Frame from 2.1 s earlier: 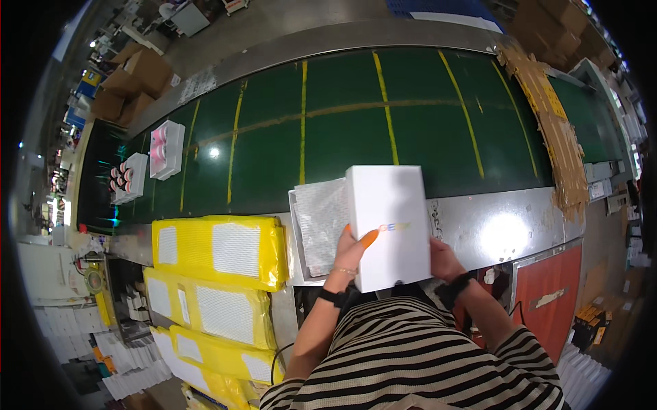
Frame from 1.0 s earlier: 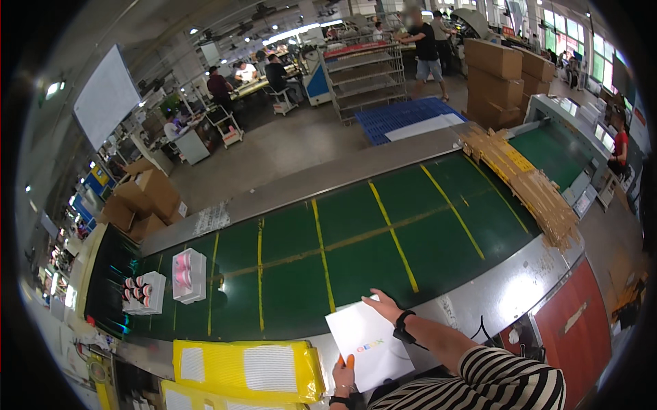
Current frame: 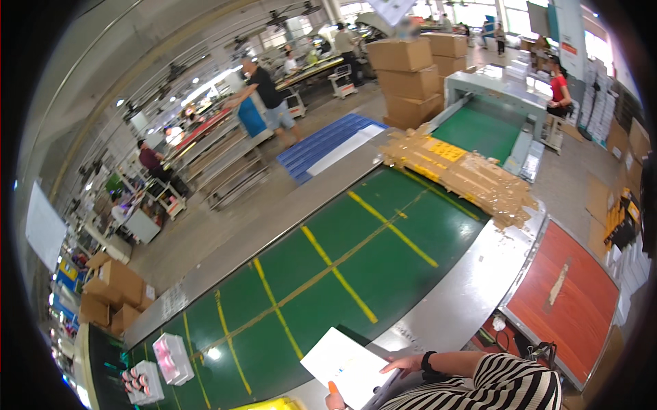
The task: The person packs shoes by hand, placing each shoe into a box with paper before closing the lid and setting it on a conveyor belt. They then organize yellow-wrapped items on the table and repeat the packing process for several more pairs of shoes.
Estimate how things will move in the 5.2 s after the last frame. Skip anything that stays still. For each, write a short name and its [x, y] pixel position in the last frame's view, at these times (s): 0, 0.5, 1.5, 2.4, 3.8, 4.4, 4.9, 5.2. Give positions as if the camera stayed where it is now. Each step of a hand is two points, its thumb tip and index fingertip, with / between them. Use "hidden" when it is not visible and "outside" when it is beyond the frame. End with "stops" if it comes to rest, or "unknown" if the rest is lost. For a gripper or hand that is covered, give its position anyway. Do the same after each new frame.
white shoebox lid with logo: [349, 367] [452, 204] hidden hidden hidden hidden hidden hidden
white shoebox base: [359, 379] [456, 222] hidden hidden hidden hidden hidden hidden
bright yellow-wrapped paper pack: [269, 406] [269, 406] [269, 406] outside outside stops
left hand: [336, 386]/[354, 386] [374, 338]/[388, 338] [357, 407]/outside outside outside outside outside outside
right hand: [382, 372]/[385, 360] [486, 229]/[473, 226] [439, 349]/[421, 344] [439, 351]/[421, 340] outside outside outside outside

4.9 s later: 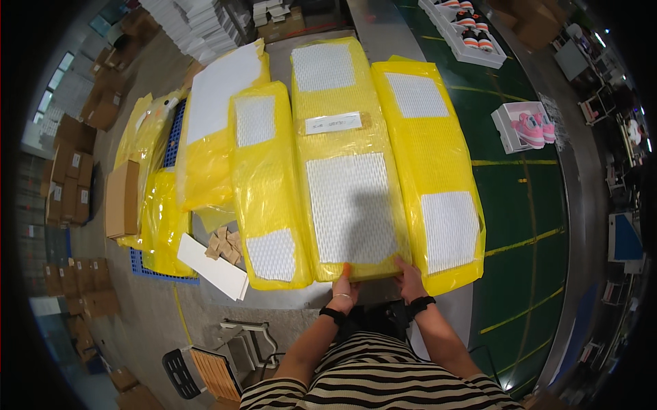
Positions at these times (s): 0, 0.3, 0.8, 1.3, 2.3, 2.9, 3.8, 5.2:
narrow yellow-wrapped paper pack: [265, 187] [265, 187] [267, 185] [272, 183] [268, 172] stops
white shoebox base: [521, 126] [521, 126] [521, 126] [521, 126] [521, 126] [521, 126] [521, 126] [514, 261]
pink sneaker: [529, 133] [529, 133] [529, 133] [529, 133] [529, 133] [529, 133] [529, 133] [504, 283]
pink sneaker: [544, 128] [544, 128] [544, 128] [544, 128] [544, 128] [544, 128] [544, 128] [528, 263]
left hand: [346, 264]/[349, 265] [360, 280]/[365, 296] [254, 181]/[234, 181] [259, 166]/[241, 157] [359, 248]/[359, 231] [384, 297]/[383, 272] [451, 244]/[458, 231] [482, 297]/[485, 298]
right hand: [398, 260]/[398, 256] [400, 260]/[399, 259] [400, 262]/[398, 264] [399, 263]/[400, 267] [402, 275]/[399, 271] [419, 365]/[439, 354] [419, 361]/[435, 351] [428, 350]/[431, 346]

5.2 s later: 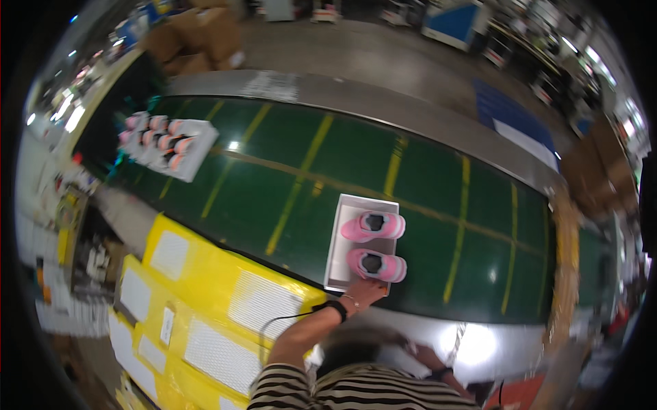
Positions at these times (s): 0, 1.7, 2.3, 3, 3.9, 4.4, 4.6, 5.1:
white shoebox base: [361, 244] [425, 331] [368, 325] [374, 323] stops
white shoebox lid with logo: hidden [436, 324] [439, 335] [450, 349] stops
pink sneaker: [377, 265] [498, 377] [498, 377] [498, 377] [498, 377] [499, 375] [507, 372] [372, 353]
pink sneaker: [374, 227] [490, 359] stops
white textured paper sheet: hidden hidden hidden [265, 303] [381, 336] [373, 328] [368, 328] [364, 330]
left hand: [377, 295]/[382, 290] [436, 378]/[440, 372] [387, 373]/[388, 368] [278, 312]/[270, 311] [277, 318]/[263, 312] [275, 326]/[262, 319] [279, 329]/[267, 324] [274, 333]/[265, 326]
right hand: [405, 354]/[410, 343] [428, 373]/[441, 347] [441, 380]/[443, 374] [390, 364]/[387, 355] [451, 348]/[464, 332] [493, 370]/[507, 369] [505, 371]/[516, 370] [378, 366]/[387, 344]

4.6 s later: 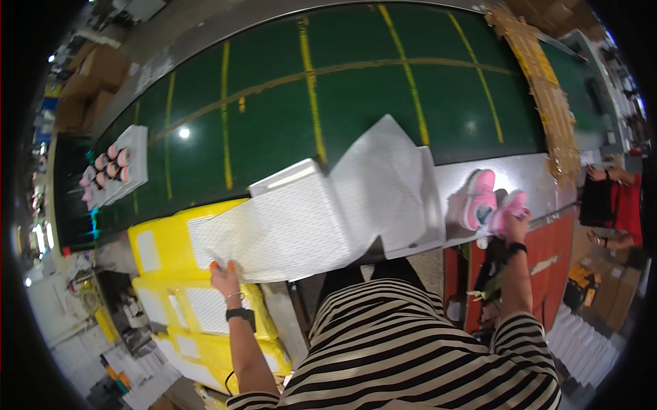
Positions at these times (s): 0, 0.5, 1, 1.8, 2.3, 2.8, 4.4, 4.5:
white shoebox base: [298, 207] [298, 207] [277, 220] [278, 217] [273, 222] [264, 229] stops
white shoebox lid with logo: [413, 205] [413, 205] [413, 205] [413, 205] [413, 205] [413, 205] [376, 199] [367, 200]
pink sneaker: [509, 212] [290, 244] [274, 228] [268, 212] [266, 219] hidden hidden hidden
pink sneaker: [479, 200] [479, 200] [479, 200] [474, 200] [380, 190] [250, 228] hidden hidden
white textured paper sheet: [313, 220] [300, 224] [283, 214] [322, 189] [311, 202] [306, 202] [266, 226] [266, 226]
left hand: [229, 264]/[218, 265] [223, 269]/[215, 268] [271, 259]/[262, 250] [308, 246]/[304, 227] [296, 253]/[298, 242] [257, 236]/[249, 233] [333, 229]/[318, 200] [334, 228]/[319, 201]
right hand: [506, 211]/[521, 207] [309, 256]/[309, 228] [292, 240]/[294, 207] [460, 223]/[474, 217] [400, 230]/[404, 221] [329, 238]/[328, 242] [415, 223]/[402, 209] [409, 219]/[396, 208]

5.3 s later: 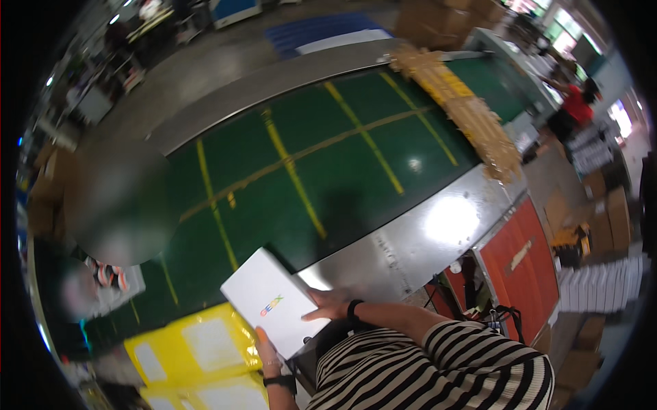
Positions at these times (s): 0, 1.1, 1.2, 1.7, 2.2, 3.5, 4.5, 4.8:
white shoebox base: [125, 280] [125, 280] [125, 280] [125, 280] [131, 241] [320, 264] [349, 261] [353, 260]
black and orange sneaker: [118, 273] [118, 273] [118, 273] [118, 273] [140, 242] [332, 292] [466, 239] [466, 239]
black and orange sneaker: [114, 255] [114, 255] [114, 255] [114, 255] [131, 228] [335, 253] [445, 218] [445, 218]
left hand: [256, 329]/[268, 323] [287, 296]/[282, 290] [251, 297]/[246, 291] [154, 285]/[140, 283] [180, 255]/[175, 247] [344, 304]/[340, 305] [375, 300]/[367, 298] [380, 299]/[371, 298]
right hand: [309, 316]/[305, 291] [364, 255]/[360, 251] [344, 291]/[337, 283] [357, 258]/[358, 249] [337, 275]/[334, 266] [327, 291]/[327, 280] [426, 273]/[428, 244] [390, 296]/[378, 253]

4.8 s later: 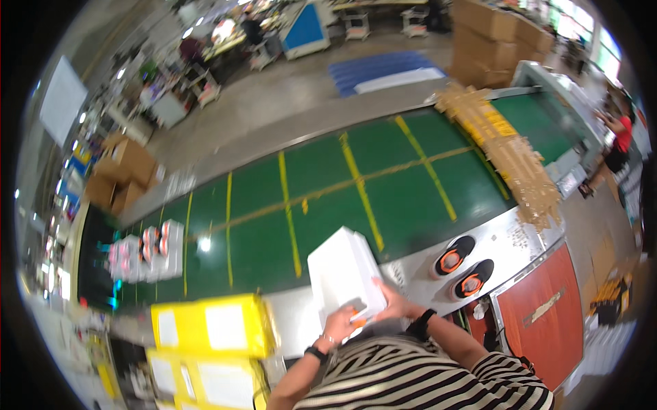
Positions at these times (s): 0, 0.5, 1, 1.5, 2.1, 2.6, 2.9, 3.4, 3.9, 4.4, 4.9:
white shoebox base: [342, 279] [319, 287] [298, 310] [288, 302] [288, 302] [288, 302] [288, 302] [288, 302] [288, 302] [292, 308] [293, 306]
white shoebox lid with logo: [365, 275] [361, 273] [387, 278] [375, 278] stops
black and orange sneaker: [472, 280] [472, 280] [472, 280] [472, 280] [472, 280] [472, 280] [472, 280] [482, 278] [309, 314] [299, 322] hidden
white textured paper sheet: hidden hidden hidden [230, 331] [232, 322] [279, 322] [309, 307] [321, 312] [297, 317] [296, 315] [324, 299]
left hand: [365, 321]/[359, 319] [344, 325]/[341, 321] [326, 343]/[325, 338] [234, 332]/[230, 333] [242, 329]/[245, 329] [230, 336]/[216, 335] [238, 338]/[228, 339] [235, 344]/[222, 342] [233, 346]/[222, 344] [257, 342]/[264, 334] [310, 316]/[305, 305]
right hand: [375, 320]/[374, 280] [391, 310]/[379, 271] [420, 306]/[424, 278] [339, 294]/[334, 283] [280, 331]/[278, 324] [353, 295]/[348, 281] [383, 270]/[388, 246] [475, 278]/[492, 268] [321, 324]/[327, 304] [302, 330]/[306, 314] [341, 311]/[338, 298]

